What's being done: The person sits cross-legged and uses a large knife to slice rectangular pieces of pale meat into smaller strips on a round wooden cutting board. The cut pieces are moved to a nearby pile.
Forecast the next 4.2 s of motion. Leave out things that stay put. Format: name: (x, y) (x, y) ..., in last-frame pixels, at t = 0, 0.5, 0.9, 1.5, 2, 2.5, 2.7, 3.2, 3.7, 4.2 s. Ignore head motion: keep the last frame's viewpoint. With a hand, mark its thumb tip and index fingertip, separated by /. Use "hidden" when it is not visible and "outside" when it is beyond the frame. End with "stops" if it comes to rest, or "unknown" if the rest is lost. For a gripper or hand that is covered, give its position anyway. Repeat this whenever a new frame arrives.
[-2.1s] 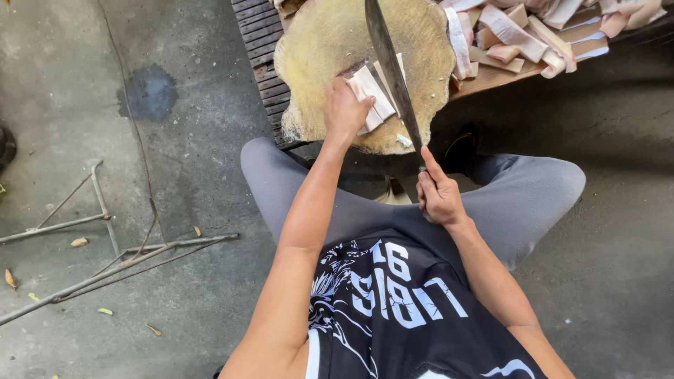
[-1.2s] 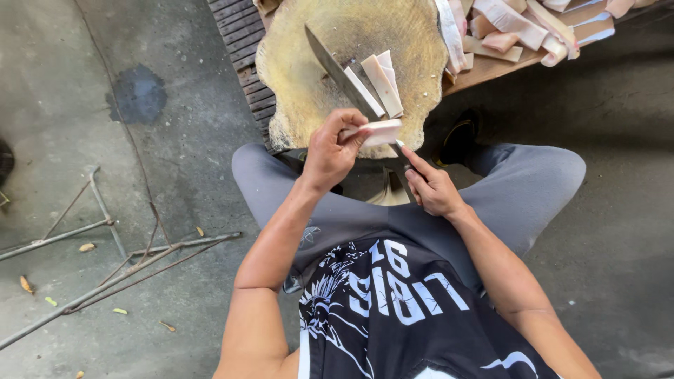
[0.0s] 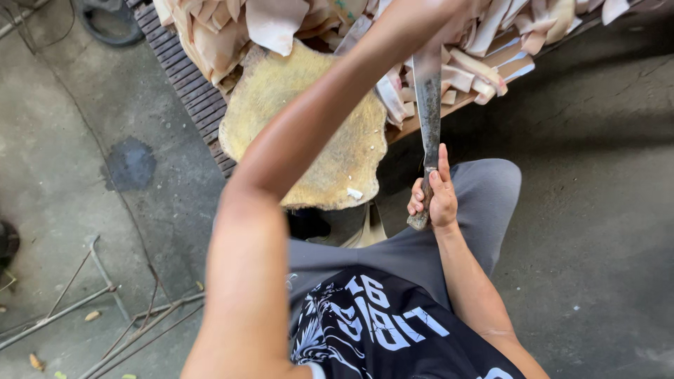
large machete knife: (428, 111) (414, 99) (409, 111) (395, 104) (412, 121) (463, 108) (455, 110) (354, 129) (357, 127) (395, 148)
long slab of pale pork skin: hidden hidden hidden hidden hidden hidden (308, 107) (334, 112) (326, 128) (327, 132)
left hand: (412, 57)/(404, 36) (331, 31)/(320, 18) outside outside unknown
right hand: (437, 171)/(446, 145) (425, 170)/(434, 140) (416, 169)/(427, 140) (405, 166)/(415, 138) (419, 175)/(429, 145) (448, 180)/(468, 152) (438, 177)/(462, 150) (381, 193)/(382, 166) (386, 201)/(386, 171) (409, 225)/(414, 203)

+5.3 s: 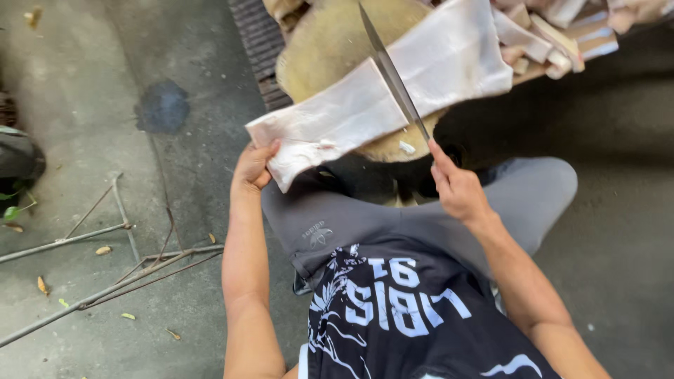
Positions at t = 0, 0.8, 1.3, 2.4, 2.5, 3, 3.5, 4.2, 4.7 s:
large machete knife: (402, 95) (388, 102) (433, 101) (382, 115) (404, 88) (367, 107) (442, 101) (411, 85) (361, 99)
long slab of pale pork skin: (379, 97) (333, 127) (326, 130) (334, 140) (331, 133) (339, 122) (337, 128) (339, 121) (345, 103)
left hand: (275, 142)/(275, 130) (279, 148)/(277, 134) (286, 153)/(285, 140) (304, 143)/(302, 130) (307, 144)/(305, 131) (316, 134)/(314, 120) (319, 129)/(322, 117) (324, 106)/(323, 91) (313, 103)/(312, 98)
right hand: (433, 169)/(432, 140) (421, 185)/(423, 161) (446, 199)/(457, 174) (413, 174)/(409, 149) (424, 161)/(425, 135) (400, 179)/(396, 153) (431, 198)/(442, 182) (431, 140)/(431, 112) (402, 170)/(395, 143)

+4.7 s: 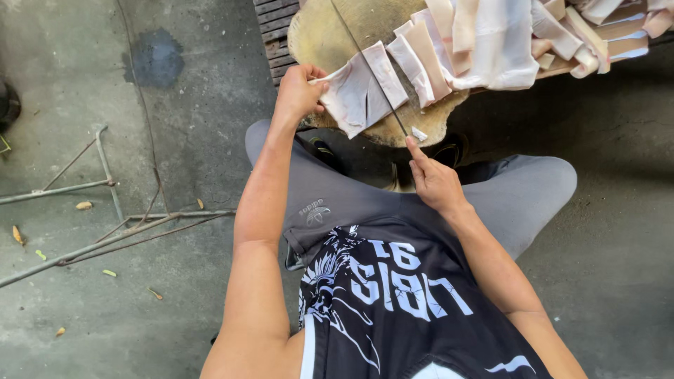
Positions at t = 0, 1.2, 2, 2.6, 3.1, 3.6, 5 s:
large machete knife: (380, 88) (379, 99) (351, 97) (355, 98) (366, 100) (488, 100) (499, 88)
long slab of pale pork skin: (360, 91) (354, 98) (348, 101) (346, 103) (331, 98) (350, 76) (330, 71)
left hand: (327, 88)/(326, 82) (327, 94)/(323, 83) (331, 96)/(327, 91) (349, 100)/(347, 101) (343, 101)/(340, 85) (364, 91)/(342, 68) (408, 140)/(412, 135)
right hand: (413, 166)/(409, 138) (410, 174)/(411, 150) (388, 174)/(385, 147) (389, 176)/(386, 149) (389, 166)/(392, 140) (501, 164)/(476, 125) (498, 155)/(488, 118)

